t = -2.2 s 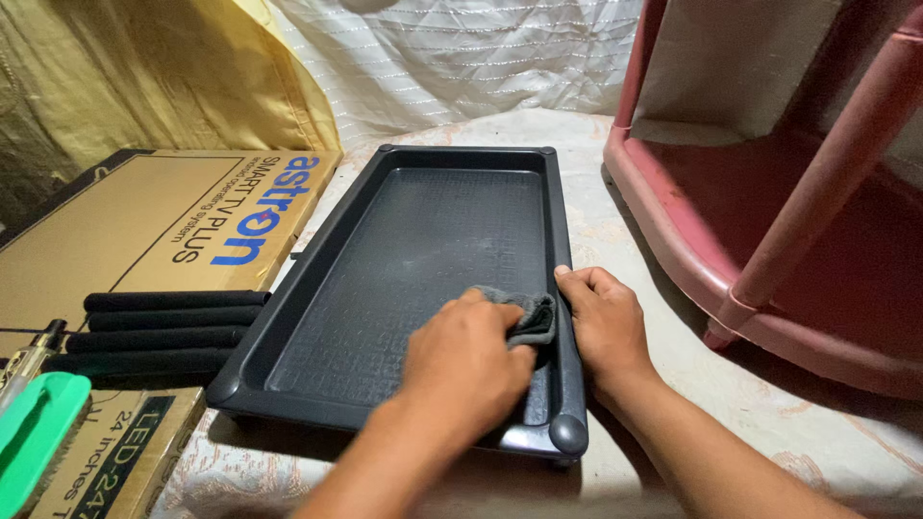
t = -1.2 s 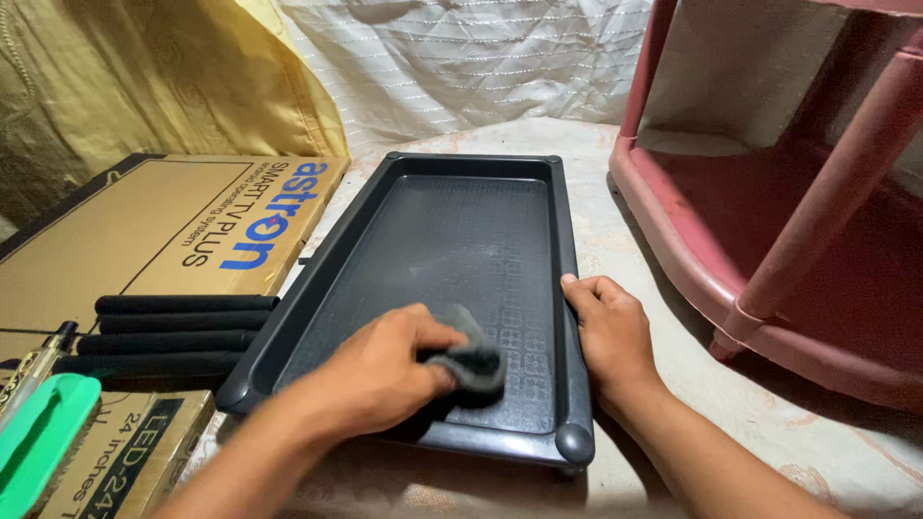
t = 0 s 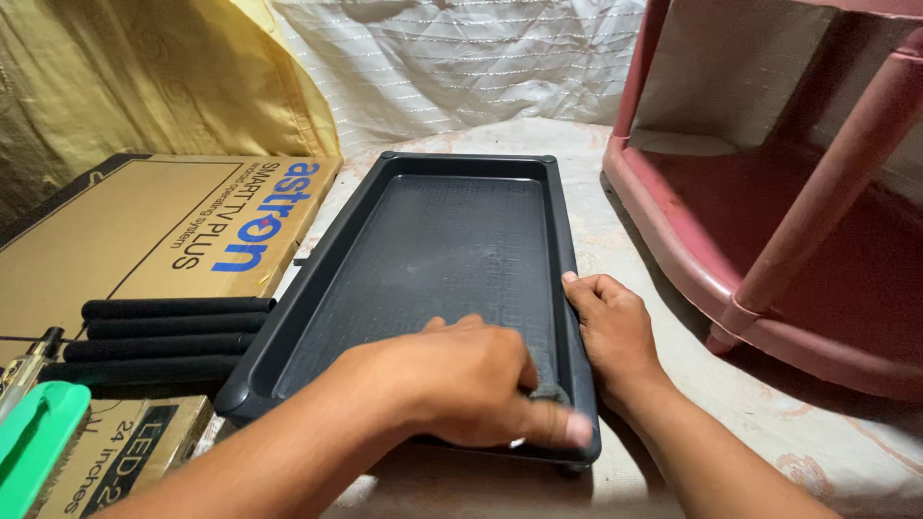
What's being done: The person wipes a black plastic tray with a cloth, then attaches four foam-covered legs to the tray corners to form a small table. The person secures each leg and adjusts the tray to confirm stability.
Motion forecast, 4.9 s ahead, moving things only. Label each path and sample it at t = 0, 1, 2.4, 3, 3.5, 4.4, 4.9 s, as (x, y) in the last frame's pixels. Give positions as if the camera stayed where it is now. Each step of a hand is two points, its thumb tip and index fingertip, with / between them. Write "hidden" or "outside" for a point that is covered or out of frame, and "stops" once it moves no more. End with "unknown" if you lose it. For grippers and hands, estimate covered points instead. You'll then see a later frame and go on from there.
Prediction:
gray cleaning cloth: (537, 389) (421, 369) (451, 331) (448, 350) (424, 278) (369, 319) (373, 295)
left hand: (572, 436)/(516, 392) (440, 404)/(409, 395) (542, 309)/(534, 292) (448, 387)/(464, 344) (435, 290)/(410, 274) (372, 363)/(348, 355) (378, 328)/(360, 303)

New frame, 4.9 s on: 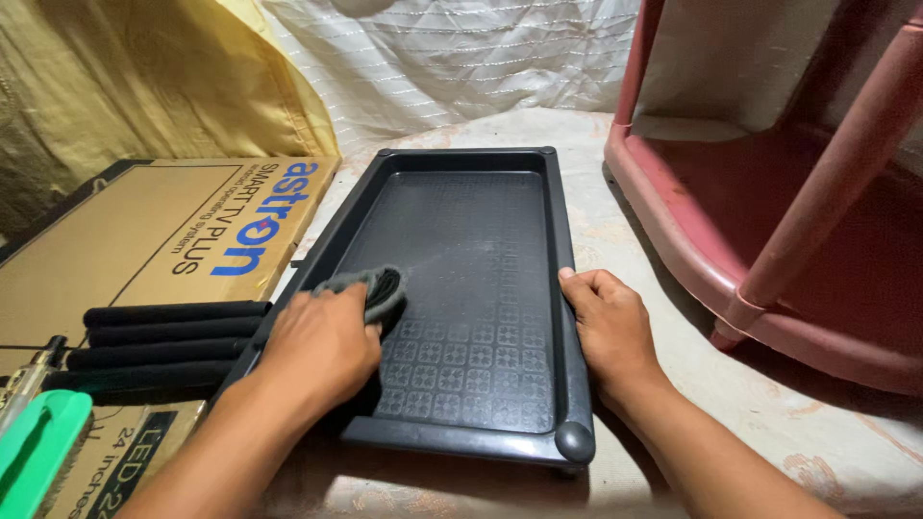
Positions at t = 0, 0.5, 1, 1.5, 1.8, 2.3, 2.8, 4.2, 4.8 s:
gray cleaning cloth: (366, 296) (386, 264) (358, 321) (392, 340) (466, 364) (534, 371) (373, 314) (472, 312) (517, 321)
left hand: (373, 329)/(354, 303) (386, 288)/(365, 256) (374, 367)/(331, 341) (399, 367)/(369, 363) (473, 389)/(443, 376) (533, 410)/(525, 379) (370, 342)/(350, 310) (493, 327)/(470, 316) (516, 334)/(514, 312)

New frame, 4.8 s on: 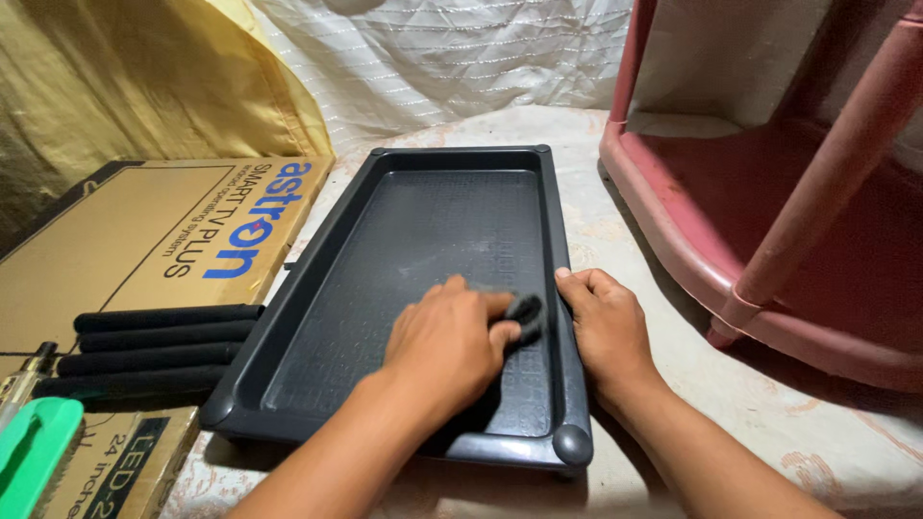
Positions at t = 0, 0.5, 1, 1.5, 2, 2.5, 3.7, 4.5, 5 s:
gray cleaning cloth: (515, 317) (523, 293) (510, 375) (513, 277) (507, 276) (420, 321) (443, 288) (410, 317) (427, 254)
left hand: (514, 330)/(512, 308) (520, 321)/(540, 297) (473, 403)/(537, 374) (507, 289)/(537, 266) (516, 292)/(523, 266) (424, 344)/(435, 308) (445, 296)/(442, 272) (412, 341)/(413, 309) (432, 262)/(418, 246)

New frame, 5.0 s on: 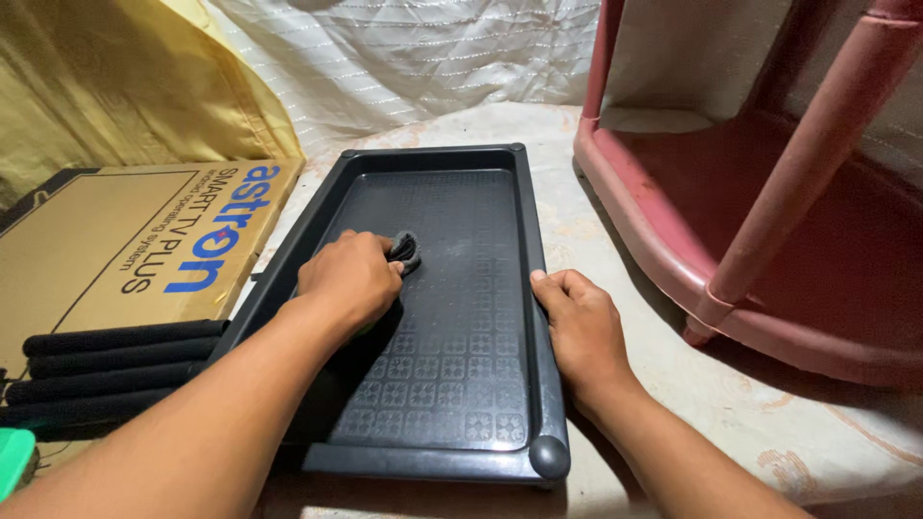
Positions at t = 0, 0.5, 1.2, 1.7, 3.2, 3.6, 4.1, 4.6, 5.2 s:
gray cleaning cloth: (398, 257) (371, 315) (383, 258) (441, 331) (481, 321) (476, 232) (368, 246) (357, 278) (324, 305)
left hand: (403, 265)/(389, 249) (374, 325)/(358, 321) (392, 268)/(377, 252) (450, 374)/(454, 319) (471, 354)/(497, 315) (475, 249)/(475, 223) (384, 270)/(371, 243) (363, 307)/(348, 280) (348, 344)/(309, 317)

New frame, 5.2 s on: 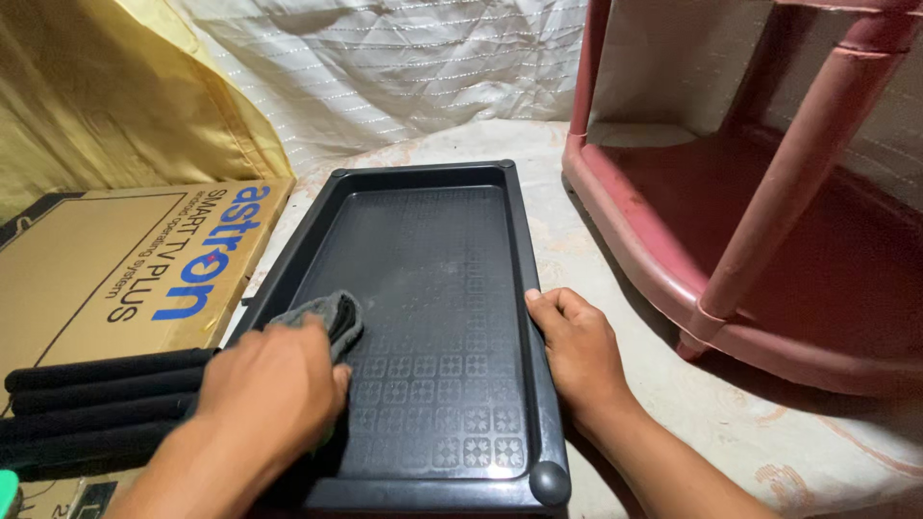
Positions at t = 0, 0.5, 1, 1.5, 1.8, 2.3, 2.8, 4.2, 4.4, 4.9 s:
gray cleaning cloth: (322, 329) (329, 296) (355, 234) (401, 316) (375, 255) (378, 185) (466, 196) (460, 252) (466, 294) (387, 326)
left hand: (346, 368)/(306, 341) (361, 326)/(320, 282) (378, 253)/(358, 225) (414, 364)/(414, 307) (392, 273)/(379, 242) (395, 196)/(377, 177) (483, 216)/(474, 193) (473, 276)/(454, 246) (472, 321)/(456, 279) (394, 359)/(384, 307)
right hand: (531, 292)/(524, 328) (531, 290)/(522, 324) (530, 284)/(520, 321) (529, 291)/(520, 326) (528, 284)/(517, 317) (530, 282)/(516, 307) (527, 282)/(518, 315) (532, 292)/(526, 325) stops

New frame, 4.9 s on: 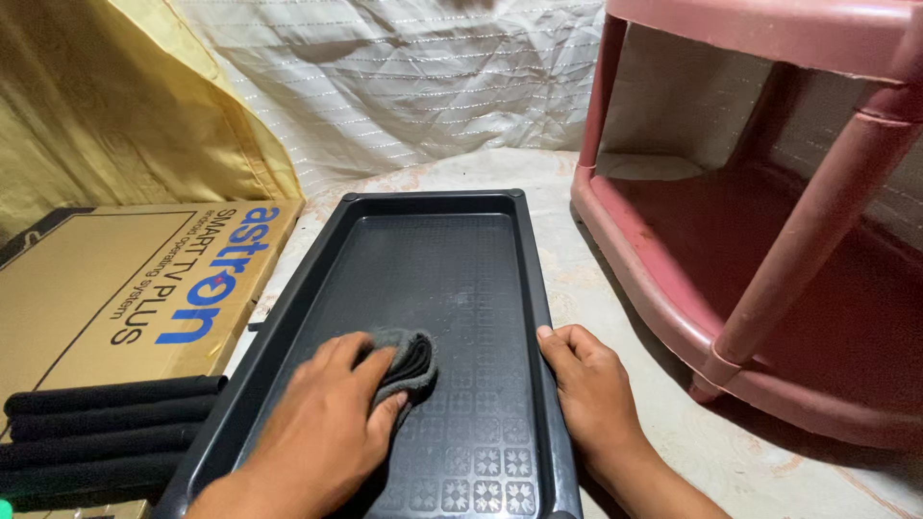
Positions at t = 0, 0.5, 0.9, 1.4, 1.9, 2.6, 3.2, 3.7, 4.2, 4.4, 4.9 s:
gray cleaning cloth: (395, 365) (401, 319) (404, 335) (462, 386) (476, 337) (445, 386) (384, 324) (551, 328) (626, 276) (513, 377) (504, 339)
left hand: (401, 399)/(392, 344) (413, 342)/(397, 298) (437, 364)/(424, 311) (484, 434)/(487, 360) (496, 367)/(488, 316) (454, 444)/(471, 367) (381, 321)/(373, 302) (531, 256)/(567, 260) (496, 409)/(482, 406) (485, 430)/(470, 435) (498, 456)/(472, 466)
right hand: (543, 328)/(534, 368) (541, 329)/(532, 366) (544, 327)/(534, 362) (547, 332)/(537, 362) (542, 331)/(537, 365) (543, 329)/(535, 365) (542, 325)/(537, 352) (587, 266)/(550, 272) (629, 268)/(644, 254) (499, 422)/(534, 351) (517, 362)/(526, 308)

